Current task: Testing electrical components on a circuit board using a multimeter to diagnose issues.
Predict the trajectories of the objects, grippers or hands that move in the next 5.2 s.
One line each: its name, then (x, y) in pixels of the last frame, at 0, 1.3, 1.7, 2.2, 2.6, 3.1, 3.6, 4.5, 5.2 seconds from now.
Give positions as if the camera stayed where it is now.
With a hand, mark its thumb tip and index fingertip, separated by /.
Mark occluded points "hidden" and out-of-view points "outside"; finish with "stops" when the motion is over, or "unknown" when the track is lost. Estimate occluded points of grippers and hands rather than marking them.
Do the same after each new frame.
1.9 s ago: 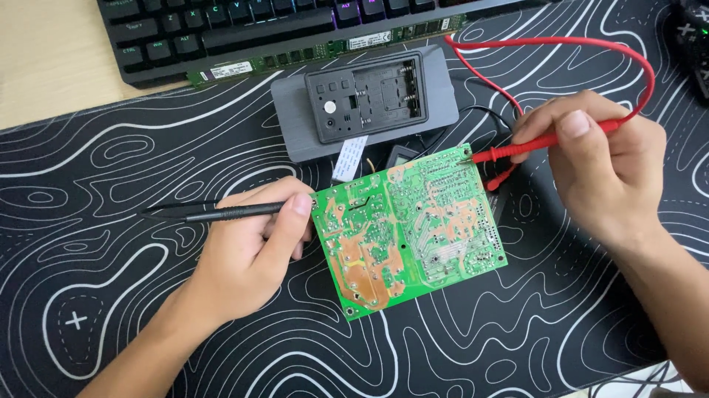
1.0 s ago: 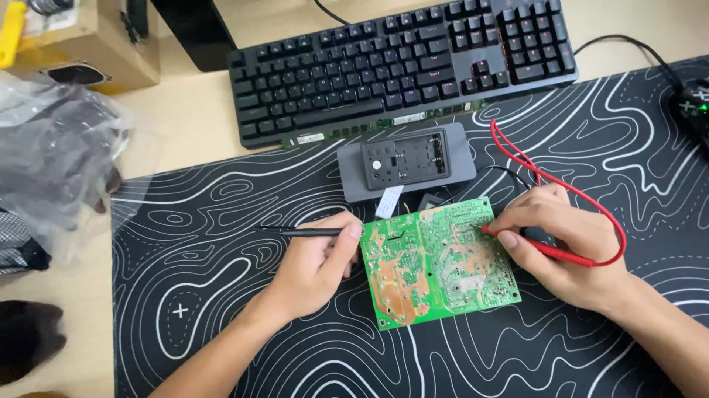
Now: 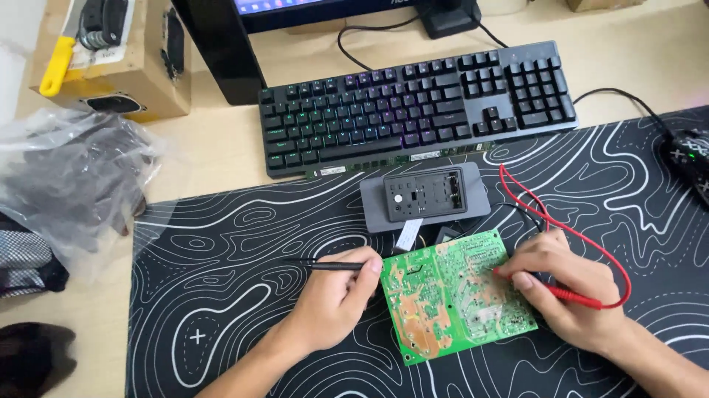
red multimeter probe: (552, 291) (533, 309) (533, 324) (521, 322) (525, 320) (509, 326) (504, 305) (499, 290) (510, 290)
left hand: (377, 261)/(376, 289) (373, 251)/(365, 281) (373, 250)/(369, 281) (373, 250)/(368, 279) (373, 249)/(366, 280) stops
right hand: (518, 278)/(502, 272) (500, 301)/(488, 289) (494, 312)/(485, 301) (482, 316)/(473, 298) (489, 320)/(475, 301) (480, 324)/(462, 311) (479, 303)/(462, 285) (481, 289)/(461, 263) (488, 288)/(470, 265)

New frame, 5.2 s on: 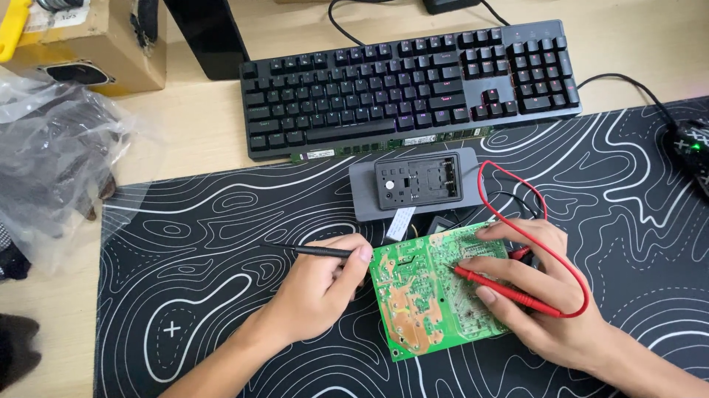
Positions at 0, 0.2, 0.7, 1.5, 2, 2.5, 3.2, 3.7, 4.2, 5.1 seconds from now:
red multimeter probe: (506, 291) (506, 288) (509, 284) (522, 279) (538, 275) (553, 268) (565, 267) (565, 277) (564, 288) (529, 307)
right hand: (483, 289)/(466, 264) (481, 284)/(464, 260) (484, 278)/(468, 256) (497, 274)/(480, 258) (508, 268)/(490, 259) (522, 260)/(500, 257) (530, 257)/(510, 260) (531, 273)/(512, 281) (530, 287)/(512, 295) (496, 309)/(476, 302)

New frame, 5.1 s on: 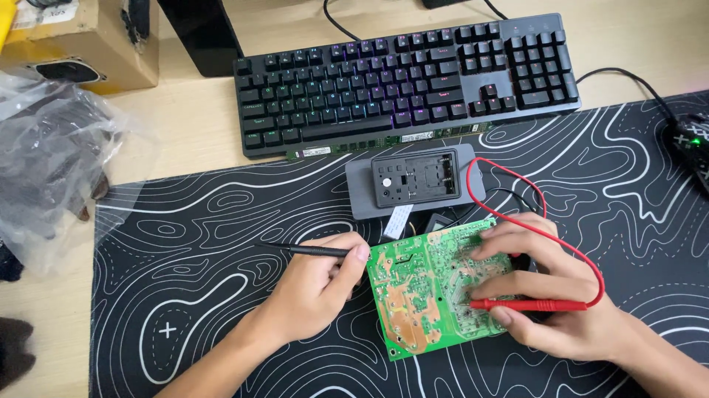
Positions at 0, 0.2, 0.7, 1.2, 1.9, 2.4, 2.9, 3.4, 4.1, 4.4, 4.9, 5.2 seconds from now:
red multimeter probe: (527, 305) (520, 310) (505, 321) (498, 314) (501, 304) (512, 285) (517, 268) (526, 264) (530, 265) (524, 278) (523, 280) (511, 286)
right hand: (494, 307)/(473, 300) (488, 315)/(464, 301) (477, 332)/(450, 313) (471, 316)/(445, 292) (472, 308)/(454, 282) (482, 286)/(495, 272) (487, 272)/(500, 253) (506, 266)/(501, 249) (520, 260)/(503, 253) (528, 265)/(495, 267) (517, 279)/(495, 275) (499, 309)/(486, 281)

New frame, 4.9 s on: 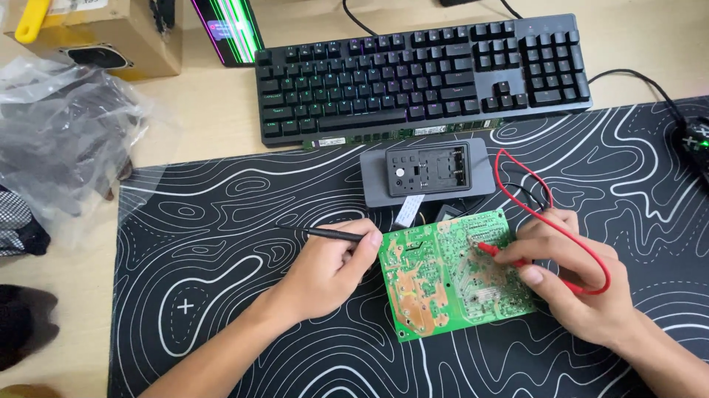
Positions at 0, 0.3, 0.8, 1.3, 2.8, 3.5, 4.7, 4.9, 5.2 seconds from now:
red multimeter probe: (530, 269) (518, 274) (506, 277) (527, 275) (442, 325) (480, 306) (564, 236) (561, 244) (559, 239)
left hand: (376, 235)/(355, 264) (376, 236)/(357, 266) (377, 236)/(356, 266) (380, 240)/(358, 287) (444, 310)/(432, 300) (455, 302)/(458, 282) (401, 269)/(360, 297) (383, 247)/(365, 276) (385, 247)/(366, 276)
right hand: (525, 267)/(503, 265) (505, 296)/(493, 269) (505, 285)/(481, 268) (517, 279)/(513, 269) (481, 328)/(468, 287) (488, 336)/(477, 318) (537, 242)/(560, 231) (534, 244)/(545, 240) (540, 243)/(537, 236)

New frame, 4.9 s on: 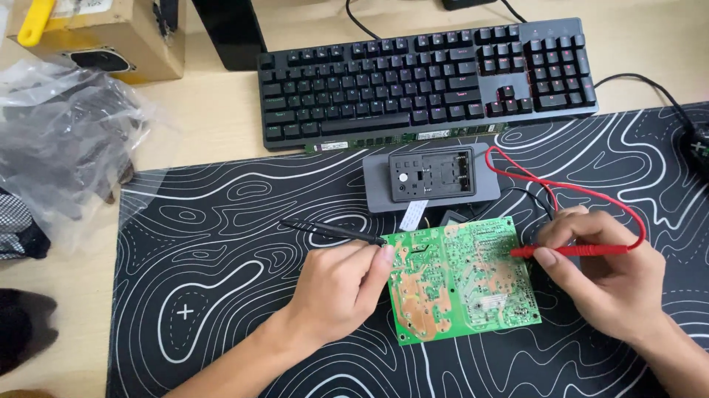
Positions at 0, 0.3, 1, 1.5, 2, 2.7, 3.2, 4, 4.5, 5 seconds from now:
red multimeter probe: (568, 251) (566, 246) (567, 230) (570, 231) (552, 255) (512, 303) (504, 301) stops
right hand: (541, 250)/(552, 246) (546, 249)/(544, 242) (558, 227)/(542, 229) (561, 228)/(544, 236) (545, 253)/(530, 263) (497, 312)/(477, 297) (495, 308)/(472, 292) (489, 305)/(466, 285) (494, 305)/(464, 287) (498, 305)/(468, 286)

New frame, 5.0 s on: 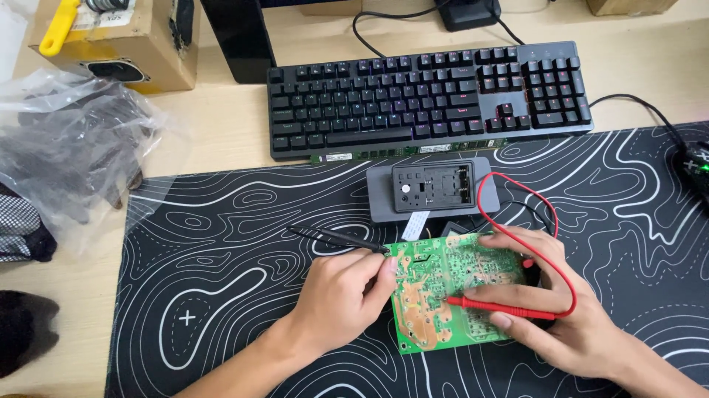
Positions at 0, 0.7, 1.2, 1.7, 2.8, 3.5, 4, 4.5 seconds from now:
red multimeter probe: (501, 308) (501, 305) (509, 295) (517, 292) (531, 273) (544, 257) (554, 260) (561, 257)
right hand: (498, 314)/(468, 295) (498, 310)/(469, 293) (504, 301)/(477, 284) (509, 295)/(485, 282) (524, 272)/(500, 262) (536, 255)/(512, 251) (546, 257)/(517, 260) (554, 257)/(526, 260)

